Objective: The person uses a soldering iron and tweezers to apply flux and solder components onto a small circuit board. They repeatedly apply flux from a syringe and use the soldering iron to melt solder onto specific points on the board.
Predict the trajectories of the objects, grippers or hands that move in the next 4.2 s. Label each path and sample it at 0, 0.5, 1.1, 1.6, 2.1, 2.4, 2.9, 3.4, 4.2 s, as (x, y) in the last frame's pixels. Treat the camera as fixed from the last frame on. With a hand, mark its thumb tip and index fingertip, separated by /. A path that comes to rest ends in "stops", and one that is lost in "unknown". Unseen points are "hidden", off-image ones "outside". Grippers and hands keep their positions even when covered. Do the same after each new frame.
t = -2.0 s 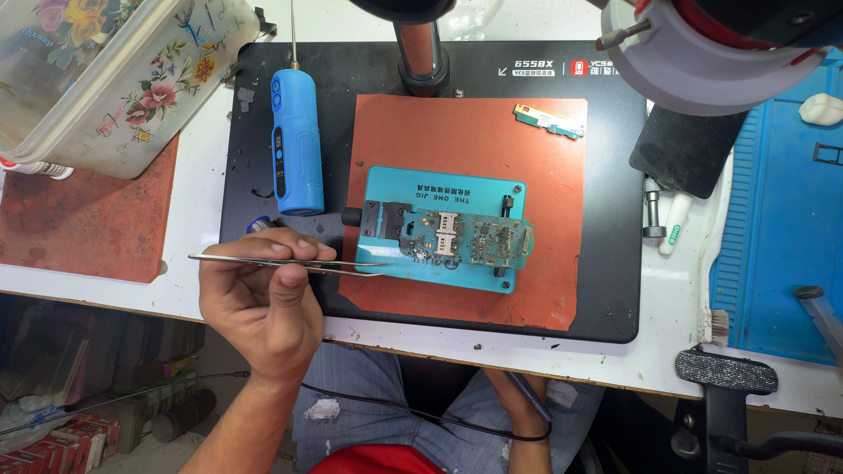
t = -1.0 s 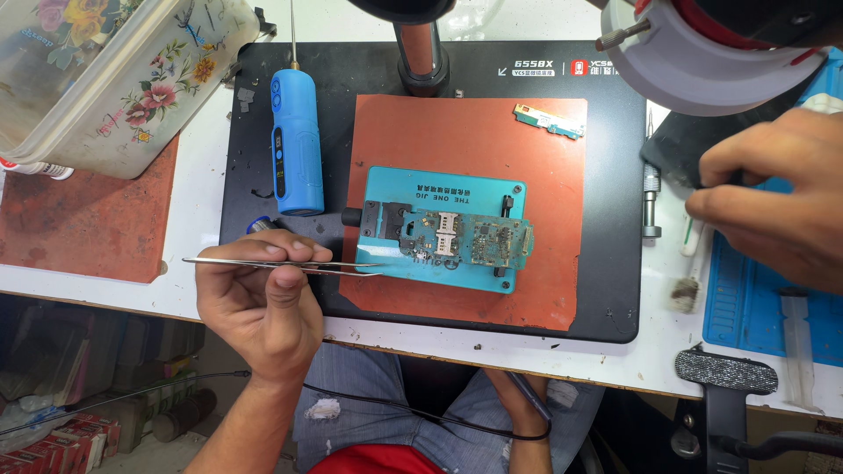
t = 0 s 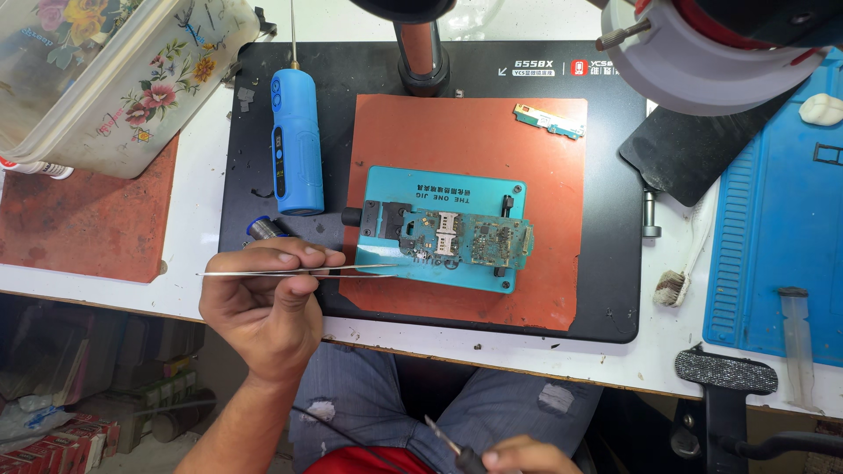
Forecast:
soldering iron with dark handle: (474, 463) (493, 376) (494, 367) (494, 364) (497, 361) (493, 361) (491, 361) (490, 361) (498, 361)
right hand: outside/(496, 451) (456, 365)/(487, 342) (456, 344)/(487, 323) (454, 337)/(484, 320) (458, 334)/(488, 317) stops

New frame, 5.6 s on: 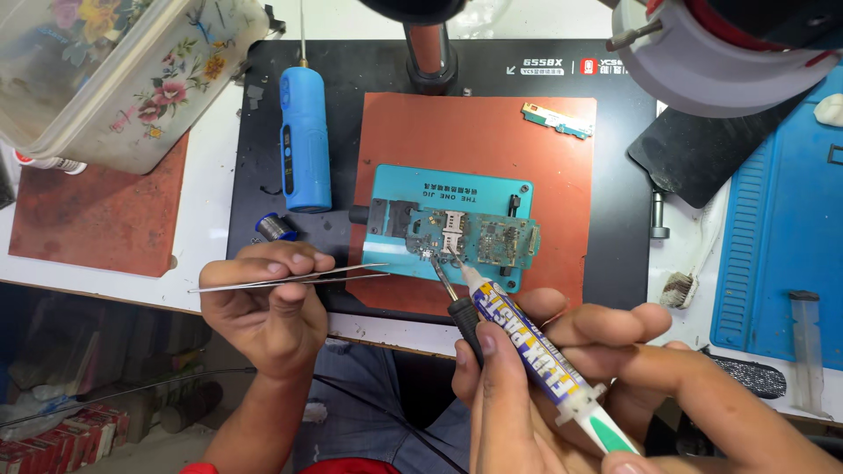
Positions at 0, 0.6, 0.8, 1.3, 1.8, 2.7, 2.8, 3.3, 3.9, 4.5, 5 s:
metal tweezers: (292, 280) (276, 286) (278, 283) (277, 283) (276, 283) (274, 288) (274, 288) (272, 288) (268, 289) (263, 289) (260, 291)
soldering iron with dark handle: (472, 336) (478, 367) (477, 365) (476, 365) (475, 365) (473, 364) (472, 364) (471, 366) (469, 356) (432, 413) (398, 443)
flux paste syringe: (533, 349) (519, 321) (512, 323) (512, 318) (512, 325) (510, 325) (509, 325) (512, 324) (508, 424) (548, 434) (520, 459)
right hand: (610, 428)/(543, 369) (597, 401)/(547, 332) (591, 400)/(541, 337) (593, 396)/(542, 335) (591, 405)/(529, 337) (593, 406)/(526, 335) (594, 404)/(532, 333) (599, 407)/(539, 335) (511, 361)/(503, 340) (440, 412)/(449, 411) (384, 423)/(391, 450)

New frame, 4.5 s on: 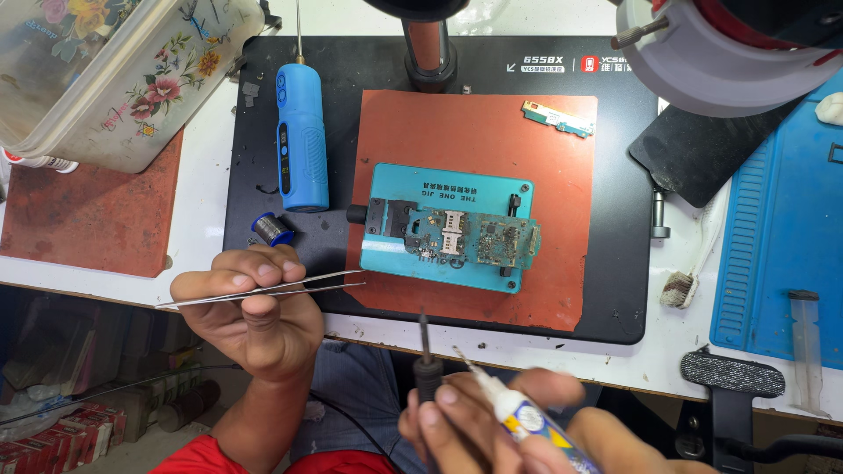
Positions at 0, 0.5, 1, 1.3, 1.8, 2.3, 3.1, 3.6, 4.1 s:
metal tweezers: (261, 292) (258, 294) (257, 294) (261, 296) (264, 296) (268, 295) (286, 293) (296, 293) (324, 288)
soldering iron with dark handle: (431, 415) (397, 445) (425, 383) (438, 376) (441, 377) (438, 386) (435, 395) (434, 395) (439, 401)
flux paste syringe: (547, 435) (518, 460) (556, 447) (569, 434) (561, 401) (551, 379) (536, 375) (520, 372) (537, 383)
left hand: (260, 299)/(242, 288) (258, 300)/(240, 289) (258, 300)/(240, 289) (260, 300)/(241, 289) (267, 301)/(245, 287) (273, 302)/(252, 287) (291, 302)/(267, 282) (305, 298)/(277, 279) (333, 293)/(310, 276)
right hand: (439, 414)/(447, 412) (384, 424)/(390, 452) (407, 340)/(428, 352) (418, 333)/(447, 341) outside/(587, 441) (696, 398)/(676, 383) (601, 366)/(591, 388) (664, 430)/(673, 435) (441, 380)/(460, 370)

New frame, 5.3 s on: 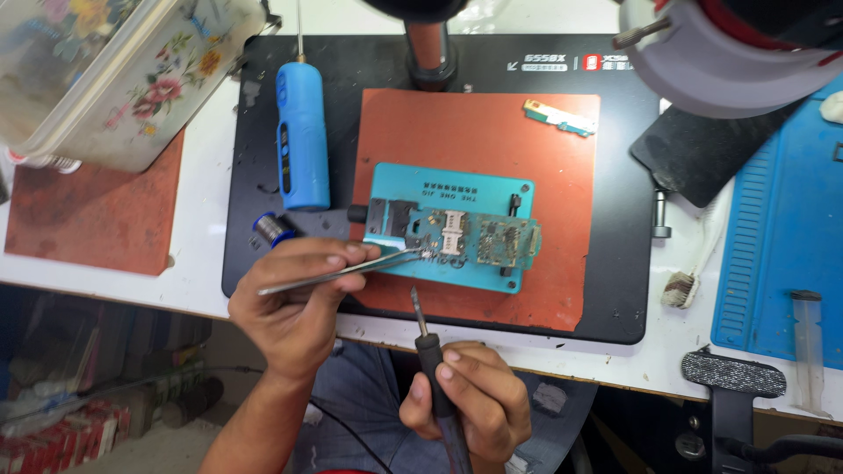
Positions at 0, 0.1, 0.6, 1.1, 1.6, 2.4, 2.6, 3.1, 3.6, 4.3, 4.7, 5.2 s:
right hand: (423, 372)/(450, 372) (423, 371)/(450, 372) (425, 372)/(453, 374) (429, 372)/(457, 371) (431, 375)/(460, 371) (431, 372)/(459, 370) (430, 370)/(458, 370) (434, 375)/(466, 379) stops

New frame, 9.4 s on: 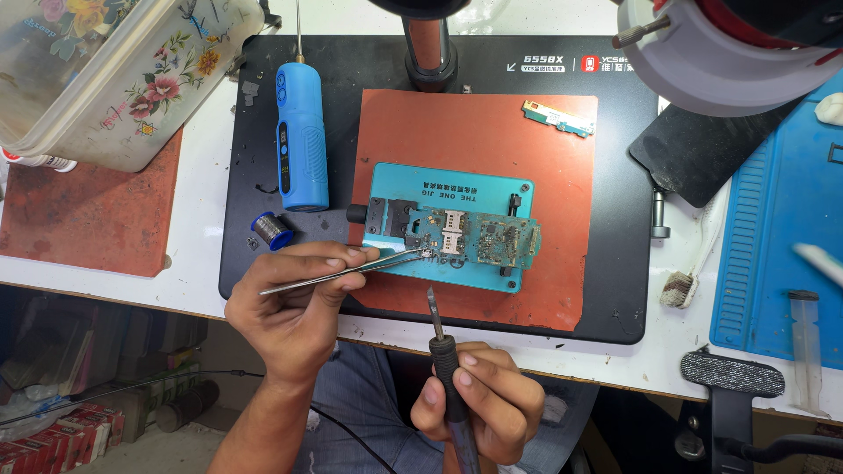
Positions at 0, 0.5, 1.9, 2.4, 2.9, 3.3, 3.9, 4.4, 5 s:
soldering iron with dark handle: (454, 406) (455, 406) (455, 405) (465, 402) (459, 378) stops
right hand: (435, 377)/(466, 374) (435, 376)/(466, 374) (434, 376)/(467, 373) (441, 371)/(475, 368) (434, 345)/(468, 343) stops

